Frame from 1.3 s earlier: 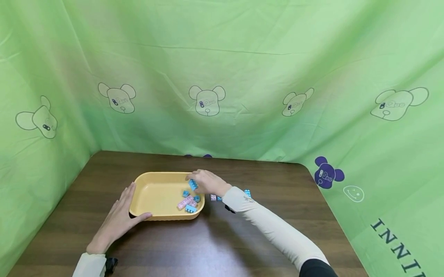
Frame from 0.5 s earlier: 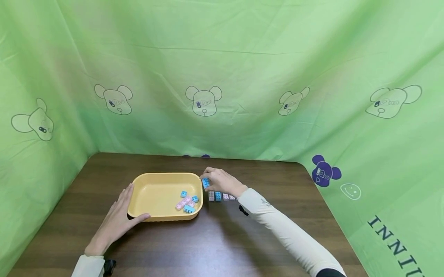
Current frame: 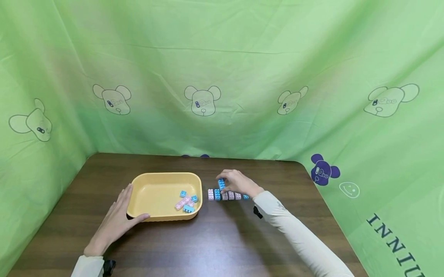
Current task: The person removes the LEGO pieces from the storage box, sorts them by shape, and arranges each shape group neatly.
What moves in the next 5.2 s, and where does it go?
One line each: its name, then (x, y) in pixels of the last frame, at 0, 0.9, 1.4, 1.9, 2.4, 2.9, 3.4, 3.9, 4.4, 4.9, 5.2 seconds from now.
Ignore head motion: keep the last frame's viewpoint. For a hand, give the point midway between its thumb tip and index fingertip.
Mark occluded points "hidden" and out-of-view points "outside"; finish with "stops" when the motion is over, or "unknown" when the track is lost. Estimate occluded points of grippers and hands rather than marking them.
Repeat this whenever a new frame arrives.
blue rectangular LEGO brick: (221, 184) (246, 190) (252, 192) stops
right hand: (230, 186) (256, 192) (261, 195) (261, 194) (257, 186) (244, 185) (224, 185) (206, 195) (198, 207) stops

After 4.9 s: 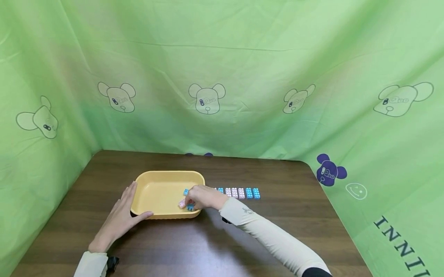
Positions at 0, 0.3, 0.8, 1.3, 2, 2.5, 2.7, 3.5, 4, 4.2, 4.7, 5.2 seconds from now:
blue rectangular LEGO brick: (191, 208) (191, 207) (190, 206) (188, 205) (187, 202) (189, 199) (190, 198) (196, 195) (213, 188) (221, 189) (238, 188) (255, 190)
right hand: (201, 208) (203, 208) (202, 207) (198, 206) (197, 204) (200, 203) (201, 201) (206, 197) (223, 188) (231, 190) (250, 190) (266, 191)

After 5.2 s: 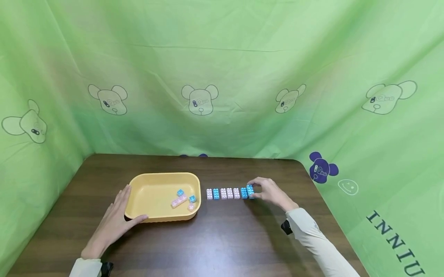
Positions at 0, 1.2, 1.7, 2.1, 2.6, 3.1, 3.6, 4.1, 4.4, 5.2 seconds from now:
right hand: (261, 190) (268, 192) (260, 181) (240, 179) (210, 181) (190, 188) (189, 191) (190, 192) (189, 191) (193, 192)

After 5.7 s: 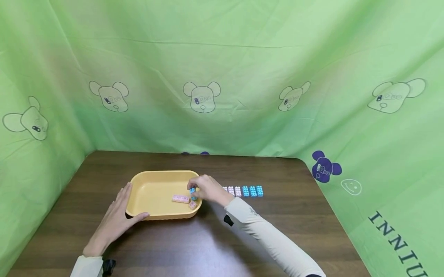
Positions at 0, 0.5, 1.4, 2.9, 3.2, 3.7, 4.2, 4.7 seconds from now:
small blue square LEGO brick: (192, 190) (202, 191) (213, 205) stops
right hand: (201, 193) (211, 193) (222, 206) (203, 190) (199, 193) (206, 197) unknown

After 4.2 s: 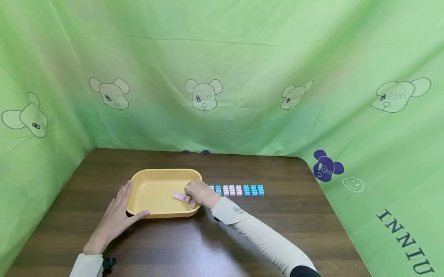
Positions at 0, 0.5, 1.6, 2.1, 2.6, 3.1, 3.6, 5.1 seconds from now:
small blue square LEGO brick: hidden hidden (199, 185) (212, 188) (220, 197) (221, 202) (221, 202) hidden

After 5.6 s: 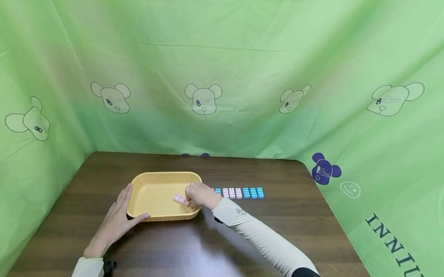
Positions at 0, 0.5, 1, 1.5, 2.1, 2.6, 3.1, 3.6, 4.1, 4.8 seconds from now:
small pink square LEGO brick: (192, 205) (192, 206) (191, 207) (190, 207) hidden hidden (191, 201) (192, 197) (199, 195) (215, 196)
right hand: (203, 206) (204, 205) (204, 206) (203, 206) (201, 206) (202, 201) (202, 201) (201, 197) (209, 195) (225, 198)

